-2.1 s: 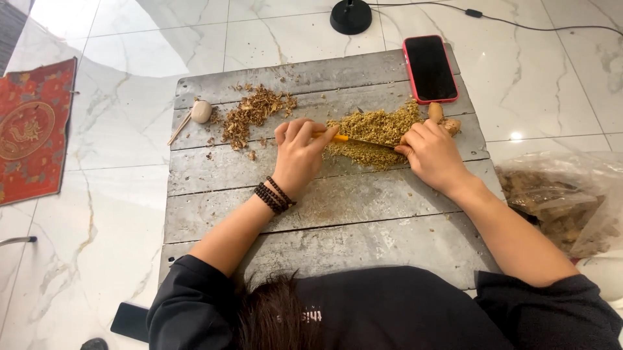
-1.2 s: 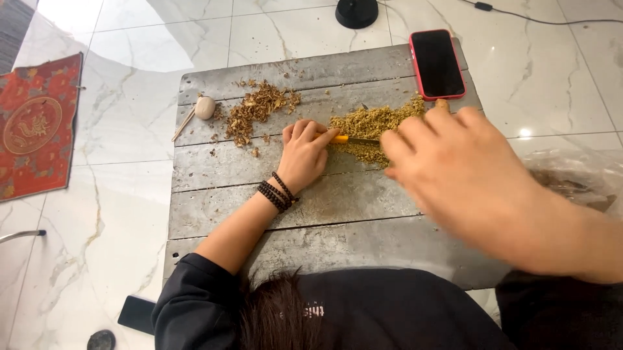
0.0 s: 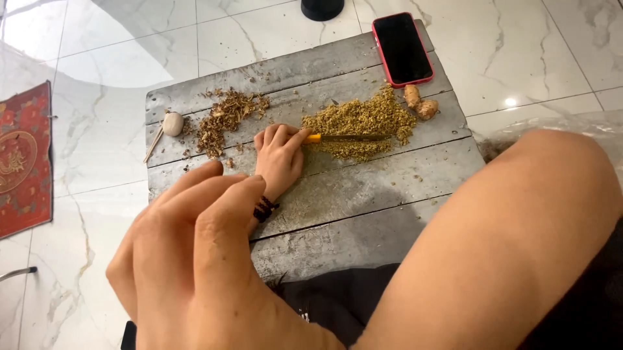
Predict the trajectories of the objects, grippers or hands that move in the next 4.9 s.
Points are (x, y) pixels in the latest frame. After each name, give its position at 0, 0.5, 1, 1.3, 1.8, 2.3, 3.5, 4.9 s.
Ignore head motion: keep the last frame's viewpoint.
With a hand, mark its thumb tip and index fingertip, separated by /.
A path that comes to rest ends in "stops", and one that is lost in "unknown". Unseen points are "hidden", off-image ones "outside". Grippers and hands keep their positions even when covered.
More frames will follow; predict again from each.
left hand: (301, 142)/(311, 128) (300, 138)/(312, 126) (295, 127)/(309, 119) (294, 124)/(307, 119) (298, 124)/(310, 118) (300, 122)/(311, 113) (305, 131)/(311, 126) (305, 130)/(312, 125)
right hand: (194, 216)/(208, 172) (359, 123)/(362, 118) (386, 128)/(392, 125) (380, 129)/(390, 127) (381, 126)/(392, 125) (381, 125)/(393, 123) (384, 127)/(393, 126) (386, 130)/(393, 129)

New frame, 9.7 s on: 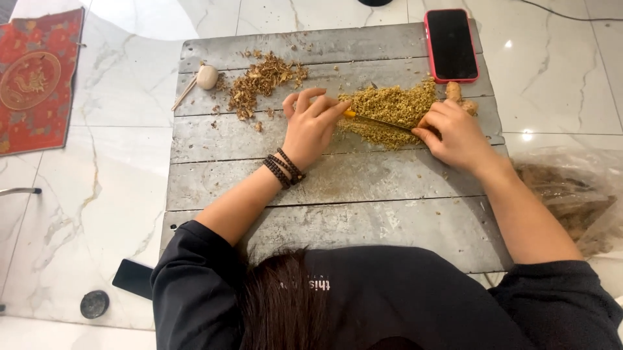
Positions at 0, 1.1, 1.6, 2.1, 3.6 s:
knife with yellow handle: (369, 120) (370, 136) (369, 127) (366, 118) (367, 119)
left hand: (339, 113)/(350, 107) (336, 128)/(352, 127) (343, 117)/(342, 121) (339, 111)/(342, 108) (343, 114)/(344, 110)
right hand: (416, 131)/(422, 130) (419, 141)/(426, 142) (414, 132)/(426, 131) (410, 126)/(422, 126) (412, 127)/(420, 129)

